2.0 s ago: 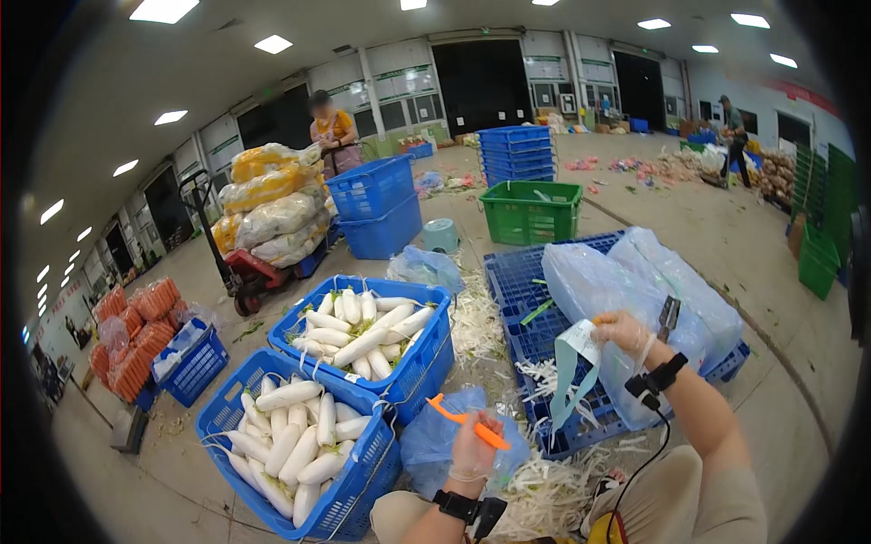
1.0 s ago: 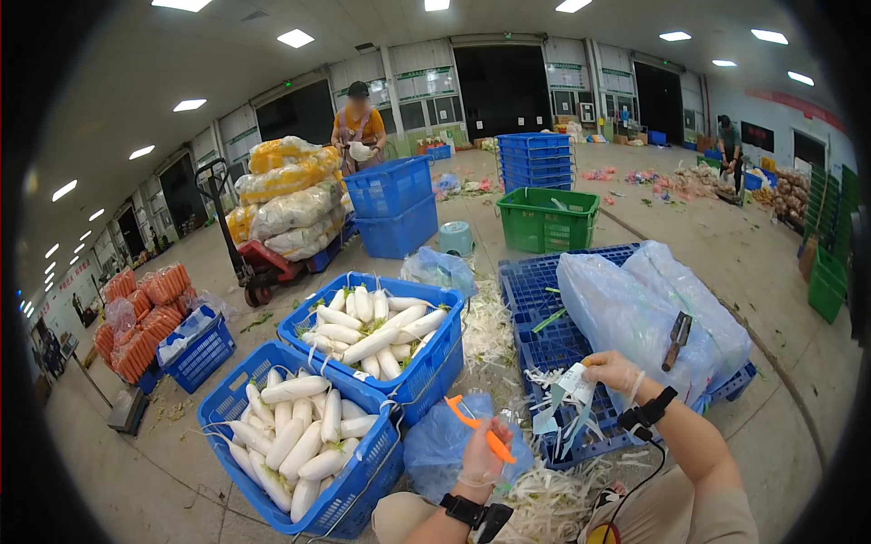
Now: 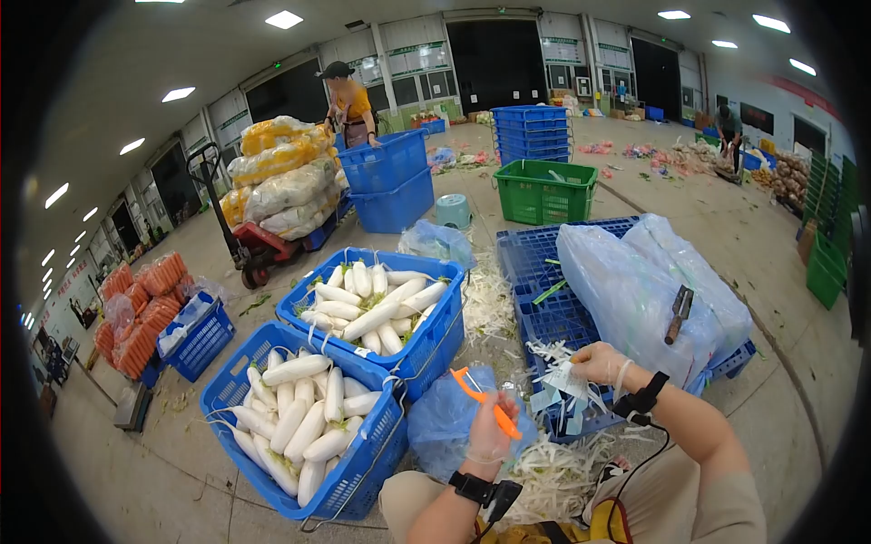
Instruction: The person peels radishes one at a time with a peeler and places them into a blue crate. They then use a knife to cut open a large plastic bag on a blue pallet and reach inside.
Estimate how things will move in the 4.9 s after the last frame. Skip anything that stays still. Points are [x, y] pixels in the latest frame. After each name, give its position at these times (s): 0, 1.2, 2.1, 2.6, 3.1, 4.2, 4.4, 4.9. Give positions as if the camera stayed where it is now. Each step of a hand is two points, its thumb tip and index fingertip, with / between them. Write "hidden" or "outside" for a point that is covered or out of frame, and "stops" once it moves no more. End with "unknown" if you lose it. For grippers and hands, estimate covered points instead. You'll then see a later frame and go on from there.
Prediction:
orange peeler: [486, 403] [481, 342] [524, 350] [521, 326] [508, 370] [543, 312] [548, 316] [538, 317]
light blue paper strip: [565, 384] [601, 202] [715, 290] [610, 268] [534, 380] [751, 255] [716, 248] [714, 276]
left hand: [492, 394]/[502, 396] [483, 334]/[490, 341] [531, 345]/[534, 353] [561, 335]/[537, 312] [516, 370]/[514, 353] [554, 309]/[553, 317] [558, 313]/[557, 320] [549, 319]/[545, 325]
right hand: [575, 370]/[573, 365] [630, 182]/[627, 185] [751, 275]/[752, 279] [621, 246]/[616, 254] [562, 347]/[557, 332] [751, 250]/[750, 245] [722, 273]/[722, 267] [698, 325]/[711, 326]

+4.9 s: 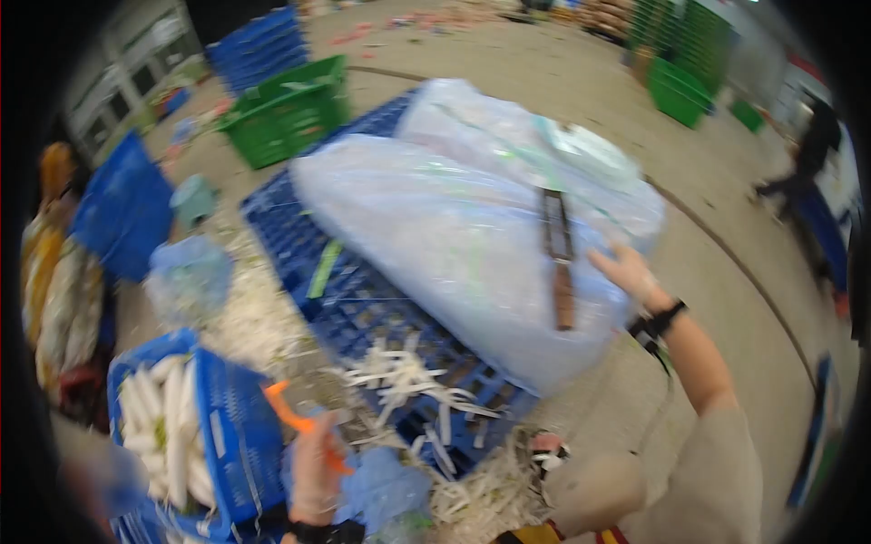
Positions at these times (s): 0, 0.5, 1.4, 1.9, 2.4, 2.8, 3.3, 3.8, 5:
orange peeler: [306, 427] [295, 511] outside outside outside outside outside outside [541, 344]
wooden-handled slotted knife: [559, 258] [559, 258] [559, 258] [559, 258] [559, 258] [559, 258] [527, 292] [516, 291] [578, 299]
large blue plastic bag of radishes: [456, 248] [456, 248] [456, 248] [456, 248] [456, 248] [456, 248] [456, 248] [456, 248] [447, 268]
left hand: [326, 416]/[328, 428] [310, 502]/[326, 494] outside outside outside outside outside outside [531, 368]/[529, 348]
right hand: [595, 257]/[611, 242] [617, 275]/[609, 262] [612, 279]/[608, 267] [594, 319]/[604, 299] [541, 427]/[553, 409] [579, 420]/[584, 403] [501, 394]/[530, 350] [494, 421]/[511, 394] [599, 306]/[599, 290]

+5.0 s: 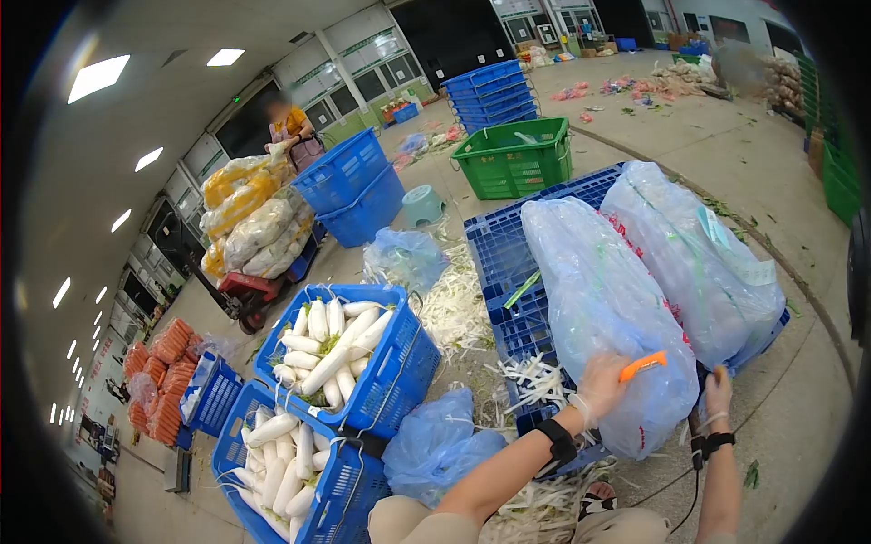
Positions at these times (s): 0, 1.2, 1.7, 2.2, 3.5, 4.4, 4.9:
orange peeler: [640, 366] [622, 416] [615, 419] [621, 407] [590, 488] [540, 478] [540, 476]
wooden-handled slotted knife: [702, 379] hidden hidden hidden hidden hidden [692, 421]
large blue plastic bag of radishes: [610, 316] [605, 316] [609, 316] [609, 311] [610, 337] [594, 329] [602, 334]
left hand: [626, 380]/[631, 366] [608, 431]/[613, 422] [603, 424]/[608, 418] [612, 423]/[615, 413] [575, 487]/[568, 486] [534, 475]/[532, 468] [535, 473]/[528, 470]
right hand: [708, 379]/[714, 367] [641, 430]/[643, 426] [637, 424]/[636, 417] [634, 414]/[629, 411] [686, 446]/[687, 442] [602, 395]/[602, 371] [667, 272]/[675, 274]

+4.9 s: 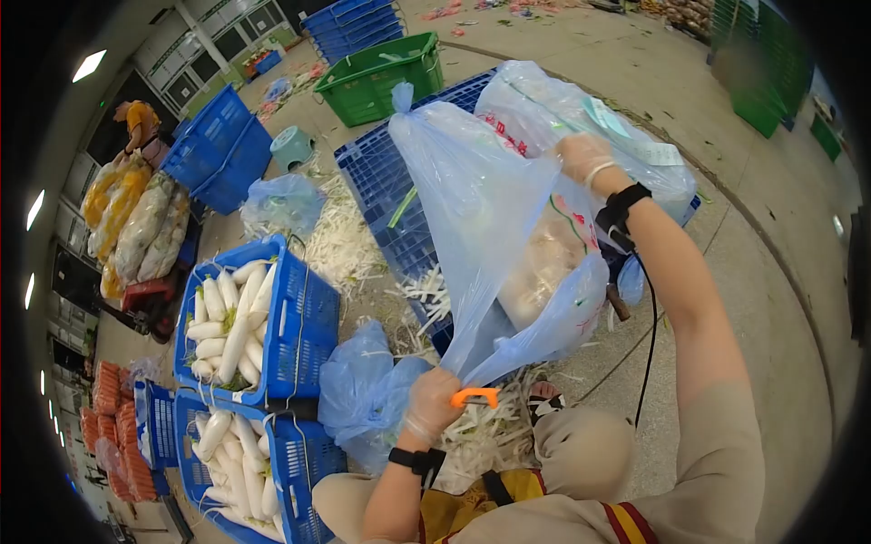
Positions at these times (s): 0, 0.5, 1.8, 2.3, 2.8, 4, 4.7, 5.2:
orange peeler: [472, 396] [375, 313] [389, 273] [390, 276] [435, 258] [519, 354] [485, 185] [392, 191]
wooden-handled slotted knife: [616, 302] [616, 302] [616, 302] [616, 302] [616, 302] [612, 292] [698, 260] [496, 206]
large blue plastic bag of radishes: [497, 231] [515, 222] [473, 203] [464, 198] [481, 212] [509, 226] [508, 218] [496, 235]
left hand: [465, 393]/[457, 393] [403, 298]/[404, 285] [410, 275]/[411, 281] [415, 280]/[417, 287] [446, 270]/[446, 281] [517, 367]/[520, 359] [502, 194]/[465, 179] [412, 201]/[419, 198]
right hand: [558, 155]/[566, 157] [575, 132]/[567, 118] [451, 249]/[425, 227] [434, 230]/[435, 230] [496, 175]/[501, 175] [617, 291]/[616, 290] [710, 314]/[707, 300] [545, 212]/[551, 202]

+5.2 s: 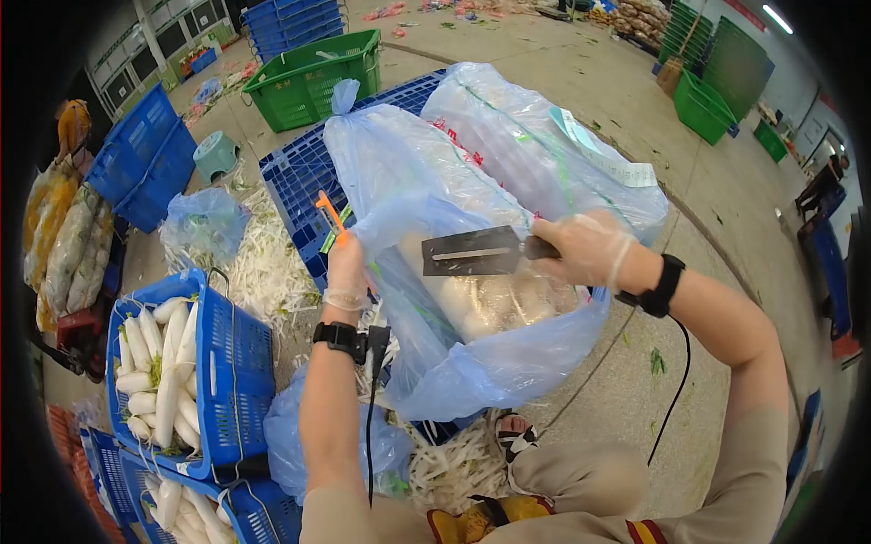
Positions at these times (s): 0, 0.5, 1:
orange peeler: [332, 219] [330, 232] [262, 346]
wooden-handled slotted knife: [487, 252] [415, 140] [473, 88]
large blue plastic bag of radishes: [463, 272] [434, 243] [452, 223]
green tape strip: hidden [385, 305] [309, 352]
left hand: [358, 232]/[366, 226] [350, 250]/[353, 249] [271, 351]/[268, 358]
right hand: [545, 257]/[549, 242] [432, 149]/[442, 139] [506, 92]/[521, 86]

